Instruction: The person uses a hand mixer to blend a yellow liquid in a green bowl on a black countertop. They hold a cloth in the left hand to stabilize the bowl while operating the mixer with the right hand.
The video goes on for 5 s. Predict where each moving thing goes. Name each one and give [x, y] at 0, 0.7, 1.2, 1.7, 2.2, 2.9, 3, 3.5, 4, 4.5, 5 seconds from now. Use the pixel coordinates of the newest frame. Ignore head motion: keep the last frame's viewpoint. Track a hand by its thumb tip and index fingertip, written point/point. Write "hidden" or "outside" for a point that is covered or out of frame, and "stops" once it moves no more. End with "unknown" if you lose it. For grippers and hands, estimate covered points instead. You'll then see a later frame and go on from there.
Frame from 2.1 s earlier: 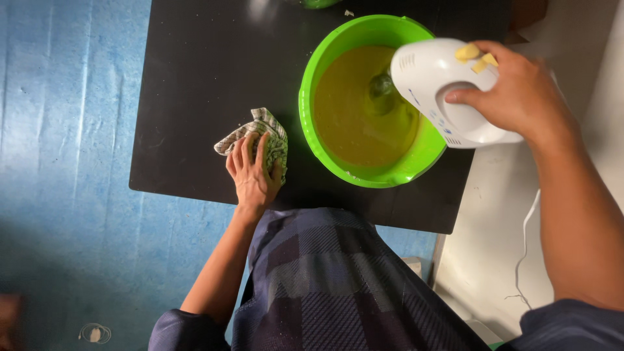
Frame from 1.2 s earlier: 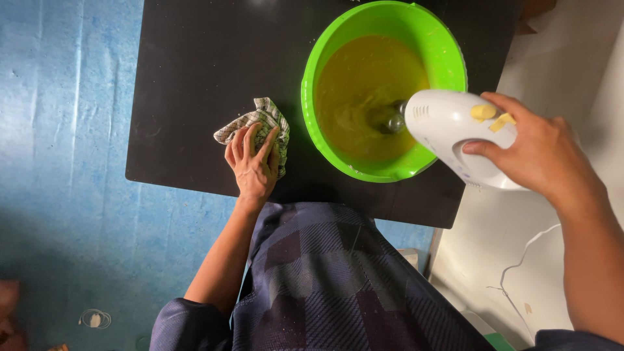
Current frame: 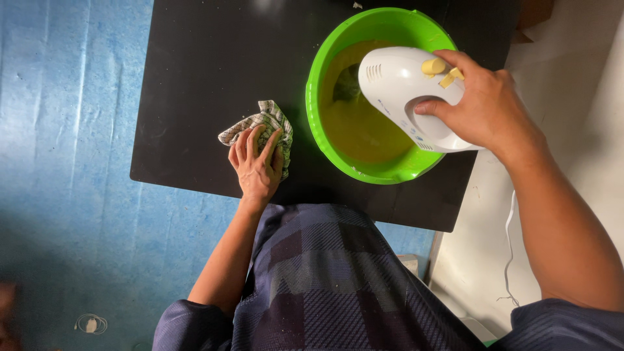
white electric hand mixer: [417, 98] [478, 126] [454, 147] [430, 110] [418, 106] [426, 121] [428, 124] [436, 123] [436, 119] [431, 119] [425, 124]
checkered cloth: [259, 135] [261, 132] [263, 131] [260, 131] [255, 130] [175, 19] outside outside [222, 50] [206, 108] [289, 155]
left hand: [277, 147]/[279, 131] [276, 149]/[279, 130] [276, 148]/[279, 131] [276, 148]/[279, 131] [277, 147]/[279, 129] [227, 49]/[208, 14] [213, 20]/outside outside [276, 99]/[267, 65] [254, 138]/[238, 108] [308, 185]/[315, 161]
right hand: [417, 108]/[438, 54] [477, 131]/[506, 90] [454, 159]/[472, 111] [434, 120]/[462, 67] [430, 114]/[457, 71] [443, 124]/[458, 78] [444, 126]/[459, 80] [455, 128]/[468, 85] [452, 118]/[467, 76] [448, 117]/[463, 76] [444, 120]/[455, 84]

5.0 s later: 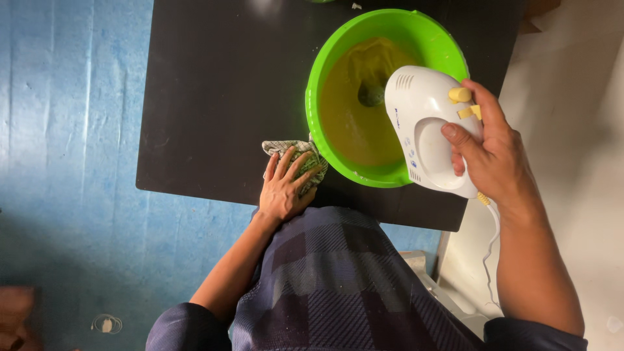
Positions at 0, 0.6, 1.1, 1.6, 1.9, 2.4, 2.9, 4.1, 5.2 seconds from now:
white electric hand mixer: [432, 130] [428, 123] [422, 124] [429, 124] [423, 114] [413, 110] stops
left hand: [315, 190]/[322, 165] [315, 188]/[320, 164] [348, 149]/[345, 131] [436, 113]/[435, 58] [430, 104]/[432, 48] [319, 88]/[307, 62] stops
right hand: [450, 126]/[461, 88] [445, 113]/[457, 78] [434, 124]/[461, 75] [434, 138]/[460, 93] [433, 126]/[448, 96] [424, 117]/[444, 75] [428, 117]/[445, 75] stops

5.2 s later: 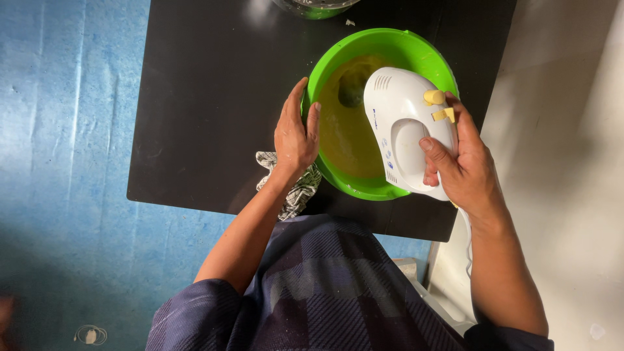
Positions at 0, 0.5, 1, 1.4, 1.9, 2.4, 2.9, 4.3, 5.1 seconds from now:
white electric hand mixer: [410, 131] [410, 130] [410, 129] [410, 130] [410, 129] [413, 125] [416, 141] [404, 151] [447, 148]
right hand: [424, 139]/[439, 98] [425, 139]/[443, 97] [425, 138]/[443, 96] [426, 137]/[441, 97] [427, 138]/[442, 97] [432, 135]/[444, 94] [433, 148]/[448, 109] [416, 161]/[433, 115] [461, 150]/[479, 116]

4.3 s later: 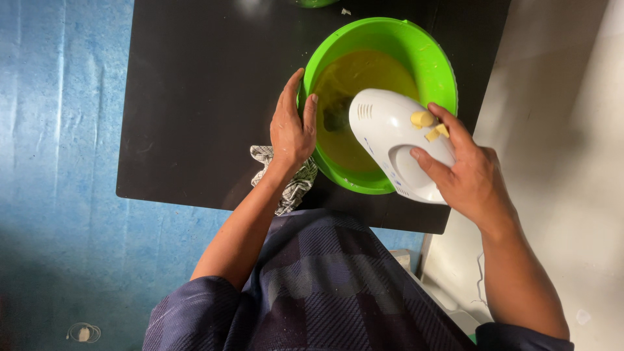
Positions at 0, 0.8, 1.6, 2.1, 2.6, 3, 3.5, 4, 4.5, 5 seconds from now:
white electric hand mixer: [404, 144] [447, 141] [398, 122] [418, 112] [406, 122] [417, 117] [418, 118] [409, 123] [423, 118] [406, 128]
left hand: [311, 96]/[299, 72] [312, 97]/[299, 72] [320, 151]/[306, 128] [321, 149]/[305, 123] stops
right hand: [416, 154]/[433, 107] [461, 143]/[479, 107] [409, 127]/[427, 82] [431, 112]/[453, 72] [419, 126]/[439, 83] [432, 118]/[451, 78] [430, 118]/[449, 80] [422, 125]/[441, 84] [434, 119]/[453, 78] [418, 131]/[436, 90]

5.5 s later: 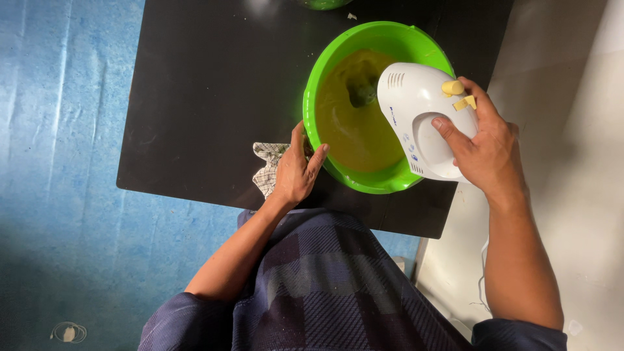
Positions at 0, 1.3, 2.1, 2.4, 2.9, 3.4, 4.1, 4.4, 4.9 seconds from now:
white electric hand mixer: [427, 120] [424, 121] [426, 122] [440, 120] [431, 119] [407, 133] [428, 123] [445, 123] [429, 118]
right hand: [439, 119]/[458, 82] [436, 123]/[456, 85] [440, 124]/[461, 87] [452, 121]/[475, 86] [444, 122]/[466, 84] [417, 141]/[437, 98] [440, 126]/[461, 89] [456, 123]/[479, 89] [440, 120]/[462, 82]

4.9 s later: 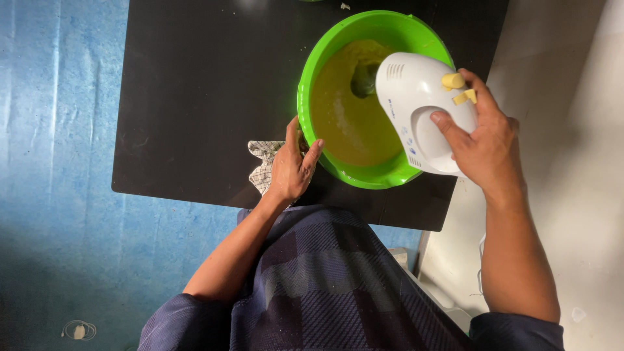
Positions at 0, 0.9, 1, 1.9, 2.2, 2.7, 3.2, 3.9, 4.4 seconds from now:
white electric hand mixer: [426, 112] [410, 129] [417, 122] [432, 118] [426, 114] [434, 110] [433, 113] [430, 114] [439, 156]
right hand: [438, 114]/[460, 74] [422, 135]/[442, 91] [430, 126]/[452, 86] [438, 123]/[484, 73] [436, 114]/[481, 67] [443, 107]/[475, 61] [448, 110]/[476, 61] [445, 112]/[473, 63] [452, 163]/[480, 120]

